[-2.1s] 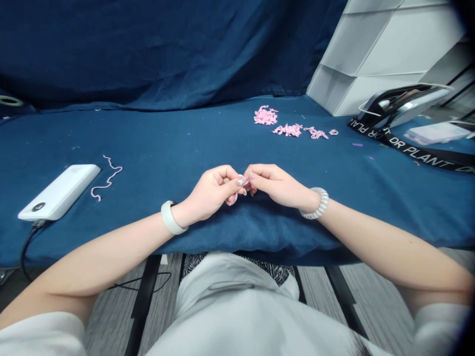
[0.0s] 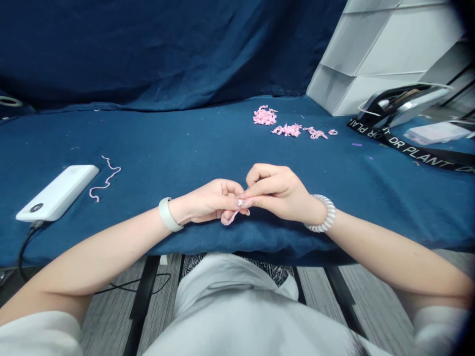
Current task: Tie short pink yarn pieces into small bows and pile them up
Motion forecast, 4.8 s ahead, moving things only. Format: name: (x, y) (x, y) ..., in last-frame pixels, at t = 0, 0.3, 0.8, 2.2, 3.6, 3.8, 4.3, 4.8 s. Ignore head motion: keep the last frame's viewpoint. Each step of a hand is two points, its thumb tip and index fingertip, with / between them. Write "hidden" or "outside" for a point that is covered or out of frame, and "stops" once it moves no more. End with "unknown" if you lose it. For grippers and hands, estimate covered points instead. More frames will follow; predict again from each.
short pink yarn piece: (235, 213) (240, 201) (239, 201) (247, 197) (236, 174) (235, 174) (236, 175) (239, 183)
left hand: (252, 206)/(243, 209) (248, 195)/(252, 195) (250, 196)/(247, 201) (248, 214)/(246, 210) (238, 175)/(233, 175) (236, 174)/(232, 173) (237, 173)/(232, 172) (242, 181)/(231, 168)
right hand: (244, 204)/(243, 205) (247, 183)/(248, 188) (247, 183)/(249, 190) (241, 178)/(244, 187) (240, 171)/(239, 187) (237, 184)/(238, 192) (240, 177)/(245, 183) (251, 183)/(245, 176)

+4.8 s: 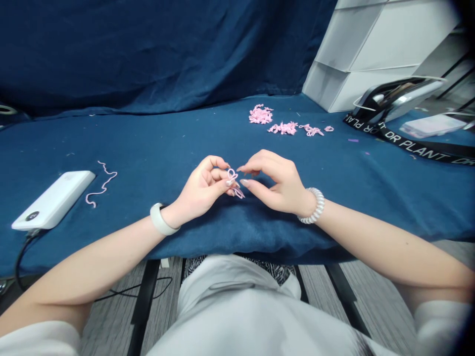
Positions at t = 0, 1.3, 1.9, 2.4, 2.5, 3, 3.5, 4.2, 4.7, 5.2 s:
short pink yarn piece: (234, 184) (238, 199) (238, 199) (232, 182) (231, 182) (230, 182) (231, 184) (239, 189) (238, 195) (235, 191)
left hand: (237, 182)/(226, 169) (245, 197)/(240, 169) (245, 196)/(241, 165) (232, 177)/(229, 155) (232, 176)/(229, 155) (230, 178)/(226, 154) (230, 182)/(229, 158) (240, 185)/(241, 178) (243, 189)/(237, 197) (242, 184)/(234, 191)
right hand: (246, 183)/(240, 176) (239, 193)/(228, 184) (239, 194)/(229, 188) (242, 182)/(240, 190) (241, 182)/(242, 192) (237, 201)/(239, 189) (238, 190)/(241, 192) (242, 184)/(245, 186) (245, 186)/(246, 187) (241, 192)/(237, 178)

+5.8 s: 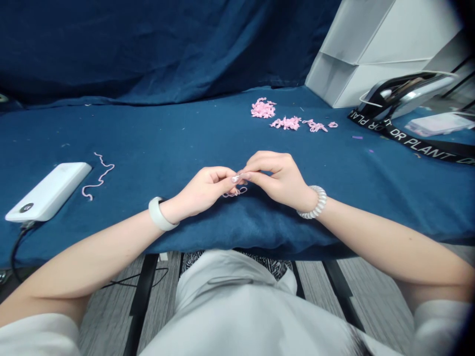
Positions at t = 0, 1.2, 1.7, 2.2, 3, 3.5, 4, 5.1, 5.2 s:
short pink yarn piece: (238, 187) (260, 153) (259, 156) (250, 176) (236, 180) (233, 173) (238, 176) (239, 184) (239, 183)
left hand: (243, 178)/(240, 189) (241, 179)/(240, 187) (235, 185)/(240, 186) (240, 185)/(239, 194) (237, 167)/(233, 177) (235, 163)/(236, 155) (241, 173)/(235, 175) (246, 183)/(237, 189) (245, 184)/(237, 189)
right hand: (242, 174)/(240, 180) (283, 118)/(282, 130) (277, 122)/(280, 134) (257, 141)/(264, 148) (237, 161)/(242, 171) (247, 162)/(249, 172) (247, 167)/(247, 174) (242, 183)/(240, 182) (242, 183)/(238, 183)

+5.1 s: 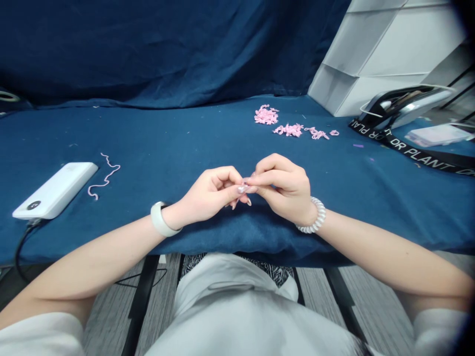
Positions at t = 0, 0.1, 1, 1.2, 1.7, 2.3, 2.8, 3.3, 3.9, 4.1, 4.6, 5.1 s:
short pink yarn piece: (245, 188) (245, 187) (239, 186) (240, 186) (243, 188) (246, 193) (246, 200) (244, 200) (245, 192) (246, 195) (244, 192) (246, 175)
left hand: (251, 188)/(242, 193) (251, 188)/(242, 193) (241, 168)/(235, 181) (246, 173)/(235, 180) (247, 179)/(240, 187) (251, 194)/(245, 201) (252, 202)/(244, 208) (252, 202)/(245, 207) (250, 186)/(253, 194) (252, 196)/(254, 198) (252, 192)/(244, 200) (242, 181)/(247, 176)
right hand: (248, 187)/(246, 187) (248, 188)/(244, 187) (250, 179)/(249, 182) (250, 178)/(251, 181) (251, 181)/(251, 183) (248, 192)/(249, 193) (244, 199)/(243, 187) (245, 199)/(234, 195) (255, 176)/(251, 180) (253, 176)/(249, 183) (253, 176)/(250, 184) (258, 162)/(257, 170)

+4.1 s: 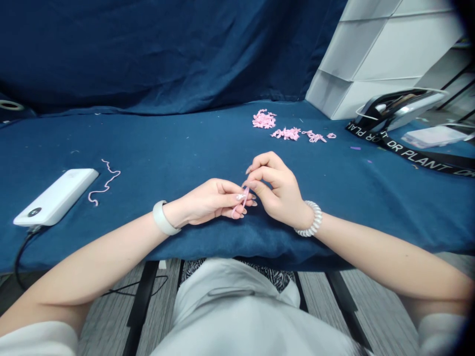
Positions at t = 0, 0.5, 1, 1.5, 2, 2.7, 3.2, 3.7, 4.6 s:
short pink yarn piece: (244, 199) (242, 196) (243, 179) (248, 178) (247, 200) (240, 177) (243, 182) (241, 181) (242, 201)
left hand: (250, 200)/(252, 202) (250, 196)/(242, 204) (240, 185)/(246, 181) (238, 191)/(245, 192) (242, 218)/(247, 217) (239, 186)/(239, 182) (245, 183)/(242, 182) (239, 184)/(235, 180) (249, 203)/(234, 192)
right hand: (251, 180)/(247, 187) (250, 180)/(248, 188) (255, 166)/(255, 174) (257, 164)/(255, 171) (241, 179)/(241, 187) (245, 173)/(246, 180) (250, 175)/(249, 179) (250, 172)/(249, 178) (244, 196)/(242, 198)

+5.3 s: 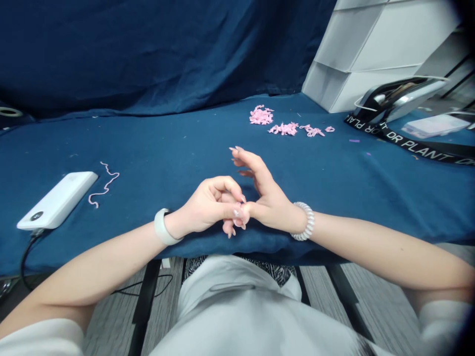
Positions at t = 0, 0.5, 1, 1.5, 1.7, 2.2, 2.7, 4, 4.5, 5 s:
short pink yarn piece: (242, 211) (245, 207) (236, 196) (237, 198) (237, 198) (237, 196) (237, 196) (236, 187) stops
left hand: (247, 212)/(235, 201) (247, 207)/(245, 200) (237, 182)/(232, 188) (239, 186)/(233, 191) (240, 187)/(235, 191) (238, 184)/(234, 190) (240, 185)/(234, 189) (243, 179)/(236, 188) (242, 187)/(240, 188) (242, 180)/(236, 188)
right hand: (230, 215)/(232, 153) (237, 209)/(245, 163) (239, 193)/(241, 170) (234, 194)/(241, 189) (236, 194)/(240, 192) (238, 194)/(247, 193) (238, 189)/(243, 192) (241, 190)/(249, 197) (243, 188)/(251, 193) (242, 187)/(251, 193)

